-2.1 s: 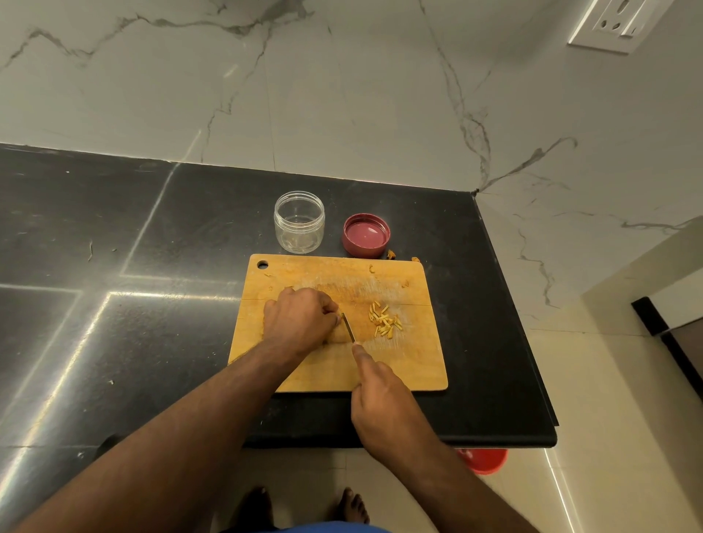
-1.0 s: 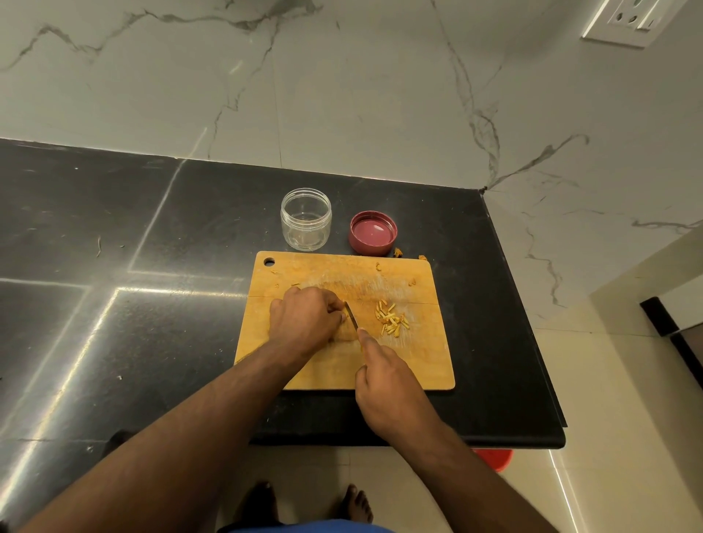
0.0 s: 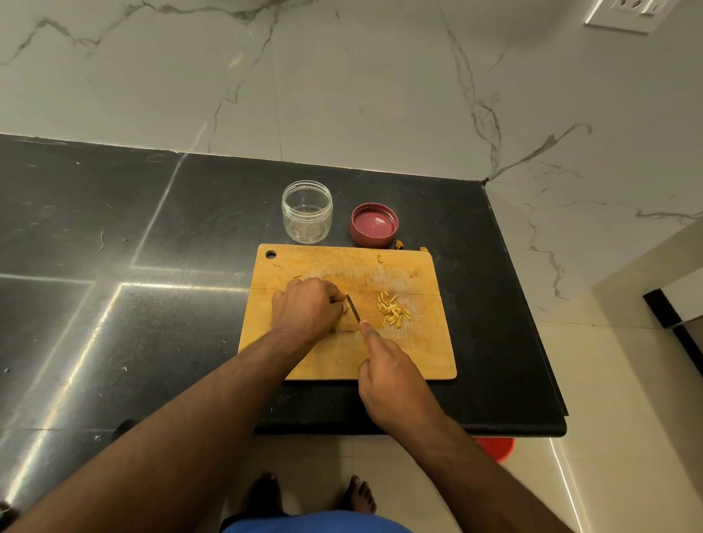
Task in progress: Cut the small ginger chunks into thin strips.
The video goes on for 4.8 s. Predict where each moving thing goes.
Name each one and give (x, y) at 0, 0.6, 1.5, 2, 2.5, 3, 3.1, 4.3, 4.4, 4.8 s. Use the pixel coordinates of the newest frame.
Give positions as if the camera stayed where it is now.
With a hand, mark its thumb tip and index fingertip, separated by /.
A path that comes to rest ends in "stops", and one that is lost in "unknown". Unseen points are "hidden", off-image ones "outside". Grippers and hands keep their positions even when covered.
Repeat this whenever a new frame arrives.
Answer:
yellow-handled knife: (360, 323) (366, 339) (356, 322) (371, 329) (361, 319) (356, 323) (356, 322) (355, 324) (355, 325) (375, 339)
right hand: (364, 350)/(361, 311) (369, 369)/(367, 325) (359, 349)/(355, 310) (373, 363)/(372, 319) (366, 348)/(363, 308) (361, 351)/(357, 312) (361, 348)/(356, 310) (360, 353)/(355, 313) (359, 353)/(355, 314) (376, 374)/(375, 331)

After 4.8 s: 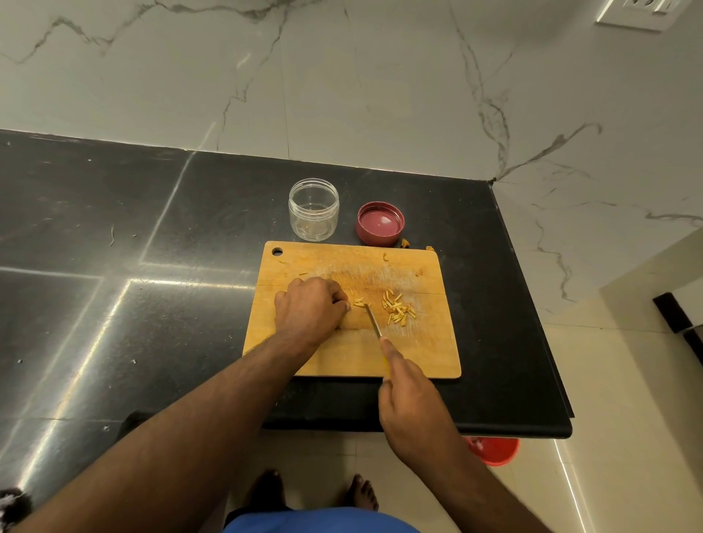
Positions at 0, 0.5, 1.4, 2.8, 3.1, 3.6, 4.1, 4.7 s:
yellow-handled knife: (380, 336) (360, 333) (404, 332) (381, 338) (393, 334) (382, 333) (377, 332) (360, 329)
small ginger chunk: (349, 304) (332, 298) hidden hidden hidden hidden hidden hidden
small ginger chunk: hidden hidden hidden (321, 321) (337, 309) (339, 307) (341, 310) (344, 313)
left hand: (344, 296)/(344, 296) (322, 291)/(331, 288) (368, 310)/(387, 297) (323, 319)/(326, 318) (338, 304)/(343, 299) (307, 285)/(323, 260) (340, 306)/(339, 297) (342, 308)/(342, 304)
right hand: (381, 372)/(380, 329) (366, 364)/(364, 323) (402, 363)/(406, 323) (385, 366)/(385, 325) (392, 365)/(394, 324) (385, 365)/(386, 322) (381, 361)/(380, 320) (364, 359)/(361, 318)

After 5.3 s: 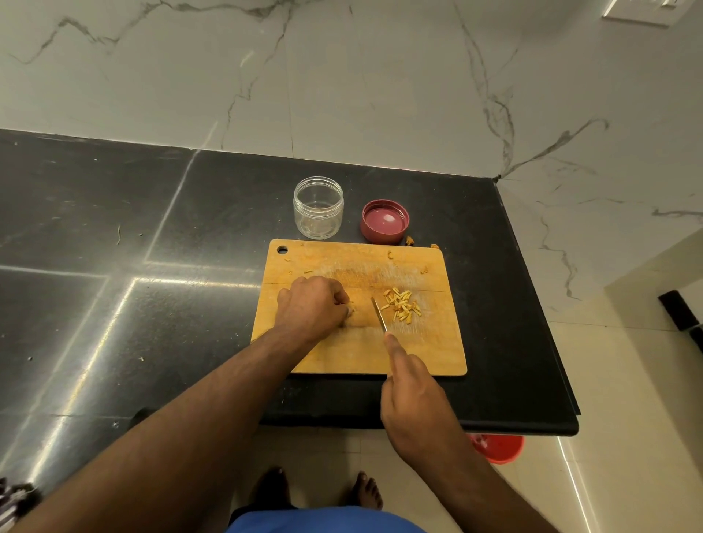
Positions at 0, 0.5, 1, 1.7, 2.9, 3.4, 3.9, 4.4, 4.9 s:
yellow-handled knife: (386, 331) (366, 326) (362, 326) (363, 327) (360, 326) (371, 341) (362, 328) (366, 343) (361, 336)
left hand: (348, 303)/(346, 300) (346, 301)/(345, 296) (347, 300)/(346, 298) (344, 302)/(345, 299) (344, 300)/(345, 300) (344, 300)/(344, 298) (340, 298)/(342, 301) (341, 299)/(341, 301) (326, 290)/(333, 289)
right hand: (383, 369)/(383, 325) (369, 359)/(367, 316) (366, 360)/(363, 318) (369, 359)/(365, 317) (365, 357)/(361, 316) (376, 375)/(374, 331) (366, 360)/(363, 318) (371, 378)/(367, 335) (366, 371)/(362, 327)

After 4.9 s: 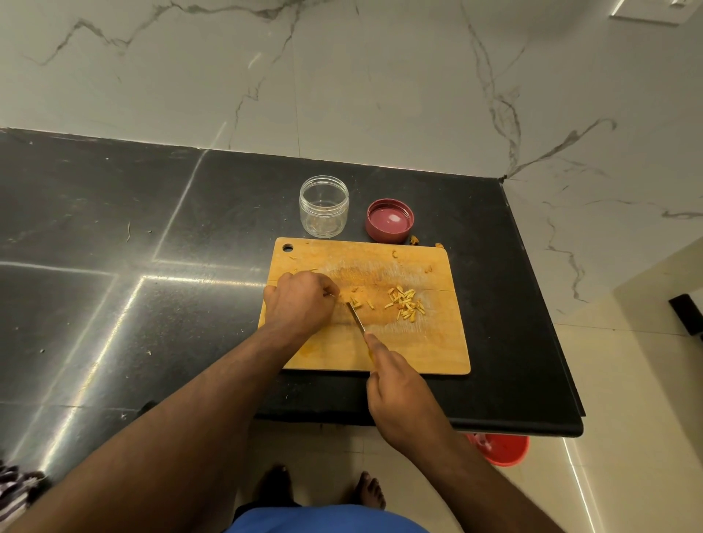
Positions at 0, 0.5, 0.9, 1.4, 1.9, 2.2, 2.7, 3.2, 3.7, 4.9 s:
yellow-handled knife: (365, 333) (388, 334) (390, 325) (382, 324) (386, 319) (371, 323) (375, 326) (376, 324) (374, 324) (363, 328)
small ginger chunk: hidden hidden hidden (314, 316) (314, 316) (317, 318) (318, 313) (325, 308) (332, 303) (337, 302)
left hand: (331, 287)/(337, 287) (336, 291)/(347, 279) (346, 291)/(365, 286) (291, 277)/(308, 280) (302, 300)/(311, 296) (321, 316)/(321, 309) (321, 305)/(322, 302) (321, 287)/(324, 289) (332, 294)/(338, 293) (300, 250)/(299, 247)
right hand: (369, 368)/(366, 325) (396, 366)/(397, 325) (392, 357)/(392, 316) (383, 356)/(384, 315) (386, 347)/(387, 308) (375, 350)/(374, 311) (380, 354)/(379, 313) (382, 355)/(380, 314) (379, 353)/(378, 312) (369, 359)/(366, 320)

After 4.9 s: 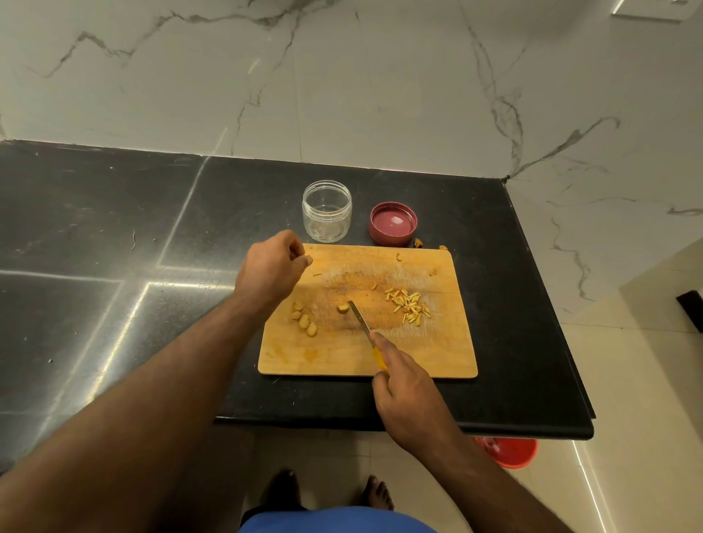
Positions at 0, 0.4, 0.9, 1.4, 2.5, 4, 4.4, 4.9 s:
yellow-handled knife: (369, 333) (373, 333) (378, 331) (380, 330) (371, 328) (387, 336) (372, 327) (375, 344)
small ginger chunk: (343, 307) (343, 307) (350, 307) (356, 307) stops
left hand: (304, 255)/(303, 253) (298, 261)/(304, 260) (354, 304)/(344, 299) (352, 302)/(352, 293) (354, 303)/(352, 302) stops
right hand: (376, 364)/(372, 324) (380, 362)/(378, 321) (385, 360)/(381, 319) (386, 359)/(382, 317) (374, 359)/(371, 318) (387, 370)/(388, 325) (376, 357)/(372, 314) (379, 375)/(377, 330)

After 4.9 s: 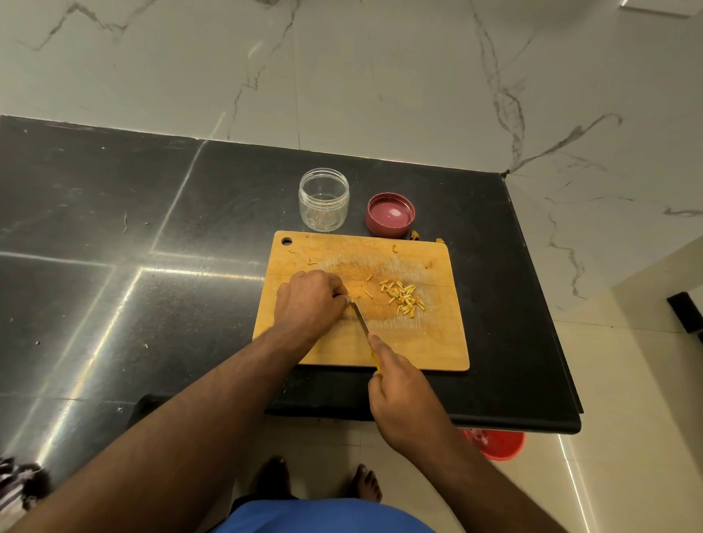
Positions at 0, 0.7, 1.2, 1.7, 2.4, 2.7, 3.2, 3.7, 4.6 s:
yellow-handled knife: (368, 334) (363, 318) (368, 334) (367, 327) (402, 323) (383, 322) (402, 319) (378, 321) (367, 326)
small ginger chunk: (349, 300) (348, 299) (348, 299) (336, 293) (343, 294) (341, 294) hidden hidden hidden
left hand: (345, 293)/(343, 293) (343, 292)/(344, 294) (345, 289)/(344, 291) (329, 282)/(338, 280) (336, 285)/(343, 282) (333, 285)/(341, 281) (304, 270)/(314, 265) (288, 289)/(291, 278) (303, 296)/(302, 290)
right hand: (371, 365)/(371, 321) (366, 347)/(363, 307) (372, 364)/(370, 324) (371, 358)/(369, 315) (402, 358)/(404, 318) (394, 350)/(394, 311) (405, 349)/(406, 309) (382, 353)/(381, 312) (373, 352)/(368, 312)

